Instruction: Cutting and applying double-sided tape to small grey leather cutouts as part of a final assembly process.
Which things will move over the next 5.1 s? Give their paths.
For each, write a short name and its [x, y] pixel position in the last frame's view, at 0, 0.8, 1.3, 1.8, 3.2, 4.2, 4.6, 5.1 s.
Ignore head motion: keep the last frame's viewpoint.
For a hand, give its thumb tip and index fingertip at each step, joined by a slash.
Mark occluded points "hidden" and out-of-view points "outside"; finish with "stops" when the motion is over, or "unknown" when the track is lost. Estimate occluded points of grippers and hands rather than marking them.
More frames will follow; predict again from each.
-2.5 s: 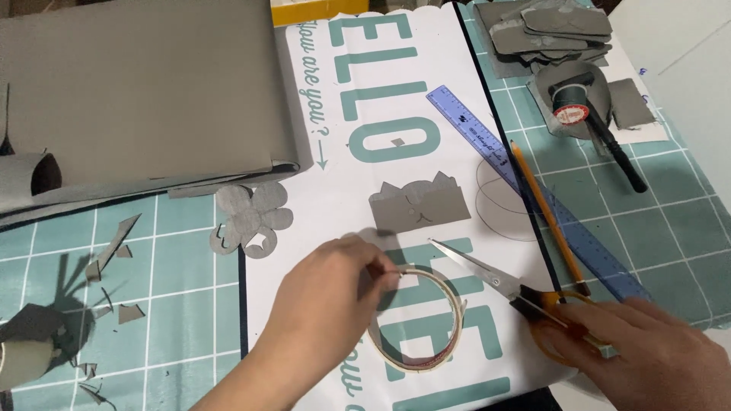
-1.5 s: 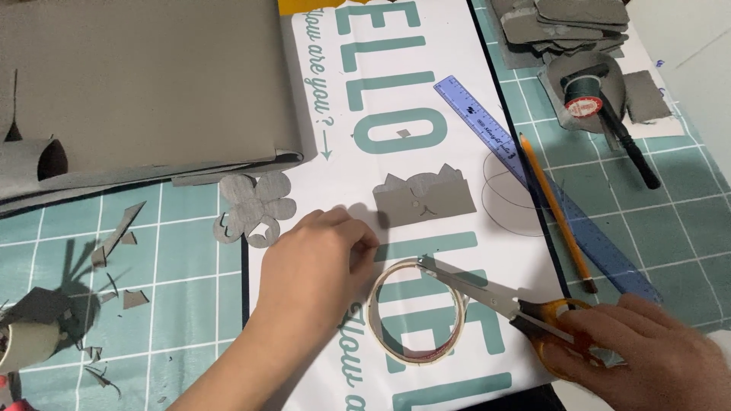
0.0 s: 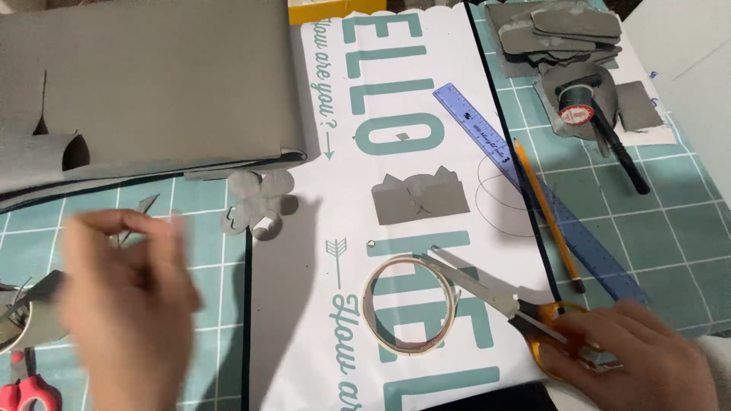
roll of double-sided tape: [409, 305] [453, 322] [445, 316] [442, 312] [418, 300] stops
orange-handled scissors: [514, 307] [550, 386] [528, 397] [521, 396] [534, 351] [513, 346] [520, 352] [503, 304]
tiny white piece of tape with backing: hidden hidden hidden [467, 318] [442, 323] [449, 300] [443, 296] [416, 253]
left hand: [171, 220]/[144, 233] [465, 372]/[482, 327] [460, 352]/[472, 319] [456, 350]/[465, 320] [430, 322]/[424, 324] [434, 296]/[433, 288] [431, 291]/[438, 291] [408, 253]/[421, 255]
right hand: [546, 357]/[557, 325] outside outside outside [546, 402]/[569, 357] [547, 396]/[553, 343] [556, 401]/[559, 350] [554, 333]/[548, 275]

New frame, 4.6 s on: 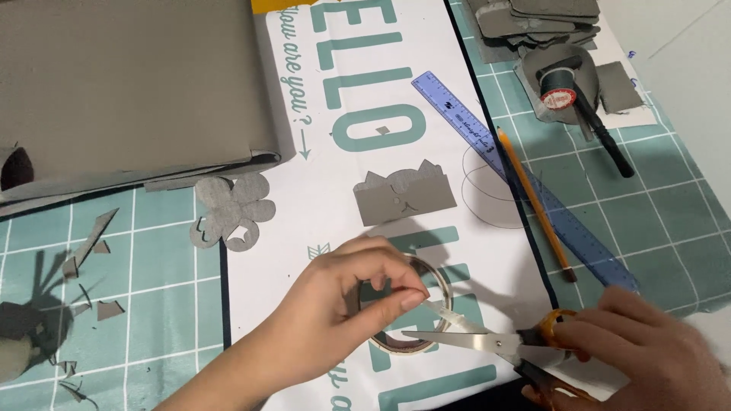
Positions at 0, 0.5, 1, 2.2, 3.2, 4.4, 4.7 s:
orange-handled scissors: [511, 344] [491, 297] [481, 294] stops
tiny round grey leather cutout: hidden hidden [408, 199] [384, 235] [392, 244] [389, 255] [390, 256]
tiny white piece of tape with backing: [429, 303] [399, 256] hidden hidden hidden hidden hidden
left hand: [417, 298]/[424, 297] [389, 257]/[404, 258] [360, 229]/[388, 242] [376, 244]/[371, 221] [392, 245]/[382, 232] [389, 252]/[373, 243] [392, 257]/[378, 248]
right hand: [548, 390]/[549, 339] [543, 323]/[534, 264] [416, 206]/[414, 200] [397, 237]/[395, 240] [403, 246]/[407, 258] [398, 270]/[399, 252] [403, 267]/[402, 256]

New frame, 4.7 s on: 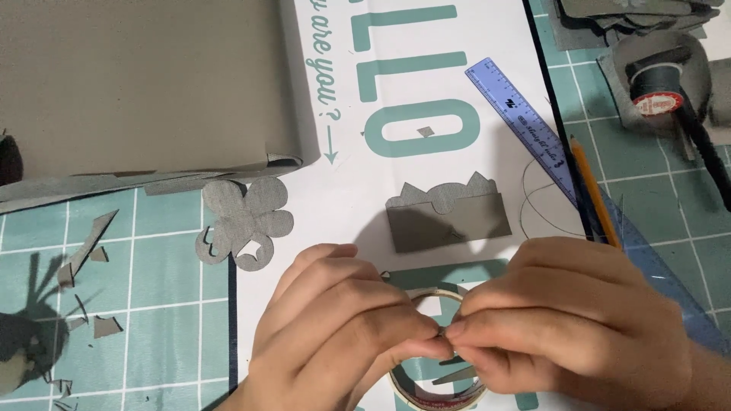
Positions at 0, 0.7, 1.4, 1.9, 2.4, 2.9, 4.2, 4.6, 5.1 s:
tiny round grey leather cutout: [442, 332] [444, 341] [446, 350] hidden hidden hidden [452, 317] [445, 300] [437, 292]
tiny white piece of tape with backing: hidden hidden hidden hidden hidden hidden [452, 320] [446, 301] hidden
left hand: [448, 342]/[428, 323] [455, 343]/[431, 339] [447, 330]/[435, 351] [447, 341]/[428, 362] [450, 350]/[422, 357] [444, 366]/[428, 368] [442, 303]/[437, 323] [431, 293]/[422, 301] [426, 280]/[415, 295]
right hand: [457, 344]/[456, 329] [458, 333]/[470, 307] [472, 309]/[457, 341] [460, 324]/[459, 355] [455, 355]/[453, 345] [468, 366]/[443, 364] [459, 310]/[457, 318] [454, 300]/[458, 305] [450, 295]/[440, 306]

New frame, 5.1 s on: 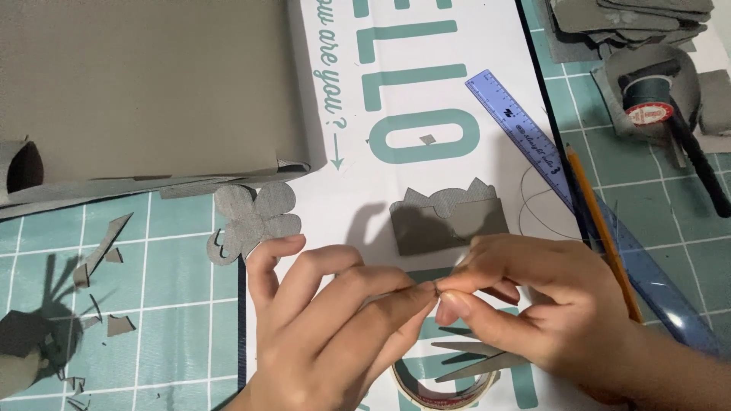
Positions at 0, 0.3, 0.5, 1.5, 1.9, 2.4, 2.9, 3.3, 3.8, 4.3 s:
tiny round grey leather cutout: [437, 291] [440, 294] [440, 294] [444, 296] [445, 292] [472, 220] [441, 279] [439, 278] [440, 282] [453, 224]
tiny white piece of tape with backing: hidden hidden hidden [417, 296] [352, 250] [281, 200] [219, 156] stops
left hand: [426, 279]/[416, 294] [425, 286]/[417, 295] [425, 286]/[419, 297] [416, 294]/[403, 294] [436, 302]/[427, 299] [182, 179]/[175, 153] [423, 282]/[429, 288] [428, 290]/[433, 286] [430, 286]/[432, 289] [421, 286]/[429, 250]
right hand: [450, 295]/[440, 305] [451, 293]/[443, 302] [454, 293]/[450, 306] [460, 294]/[453, 311] [459, 289]/[455, 301] [485, 228]/[489, 223] [462, 286]/[462, 274] [453, 279]/[458, 273] [451, 279]/[462, 279] [460, 220]/[461, 231]

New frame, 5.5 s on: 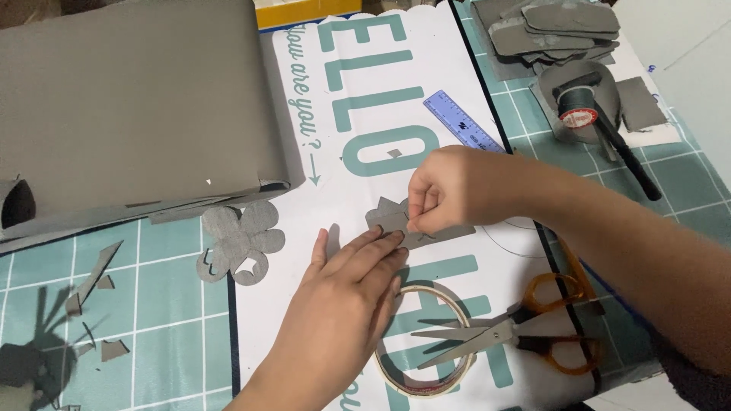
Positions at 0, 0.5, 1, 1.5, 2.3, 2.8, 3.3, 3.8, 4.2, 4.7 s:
tiny round grey leather cutout: hidden hidden hidden hidden [375, 282] [379, 282] [394, 272] [400, 257] [396, 247] [391, 245]
left hand: [398, 284]/[405, 255] [393, 284]/[405, 256] [388, 288]/[404, 257] [389, 288]/[405, 256] [366, 286]/[365, 273] [376, 285]/[372, 277] [397, 279]/[387, 274] [394, 266]/[405, 252] [390, 260]/[391, 228] [388, 260]/[376, 220]
right hand: [415, 229]/[423, 234] [412, 222]/[431, 219] [417, 231]/[418, 226] [414, 235]/[417, 236] [418, 218]/[424, 212] [448, 185]/[461, 190] [415, 244]/[410, 244] [403, 274]/[402, 270] [410, 248]/[410, 243] [396, 255]/[401, 245]

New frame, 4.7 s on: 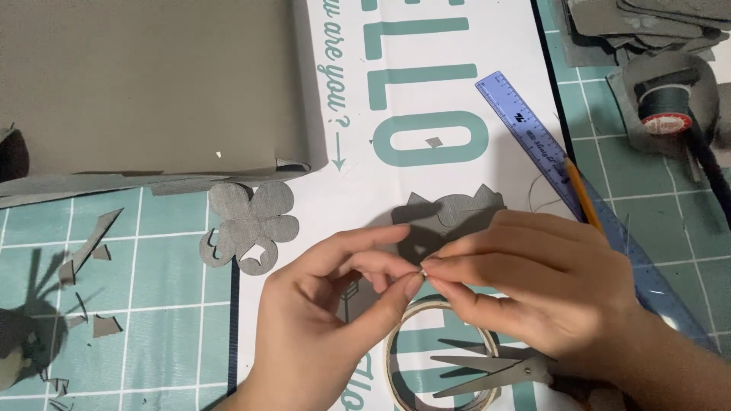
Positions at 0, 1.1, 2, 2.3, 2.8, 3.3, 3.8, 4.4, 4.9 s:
tiny round grey leather cutout: [423, 272] [438, 270] [450, 294] [451, 291] [473, 237] [472, 234] stops
left hand: [415, 286]/[405, 234] [420, 296]/[408, 229] [449, 353]/[457, 295] [451, 332]/[458, 291] [426, 287]/[426, 259] [422, 291]/[431, 257] stops
right hand: [426, 281]/[435, 272] [446, 271]/[444, 274] [458, 298]/[451, 307] [459, 299]/[460, 296] [479, 243]/[479, 257] [480, 238]/[483, 257] [482, 237]/[481, 249] [482, 246]/[484, 251] [478, 252]/[479, 252]

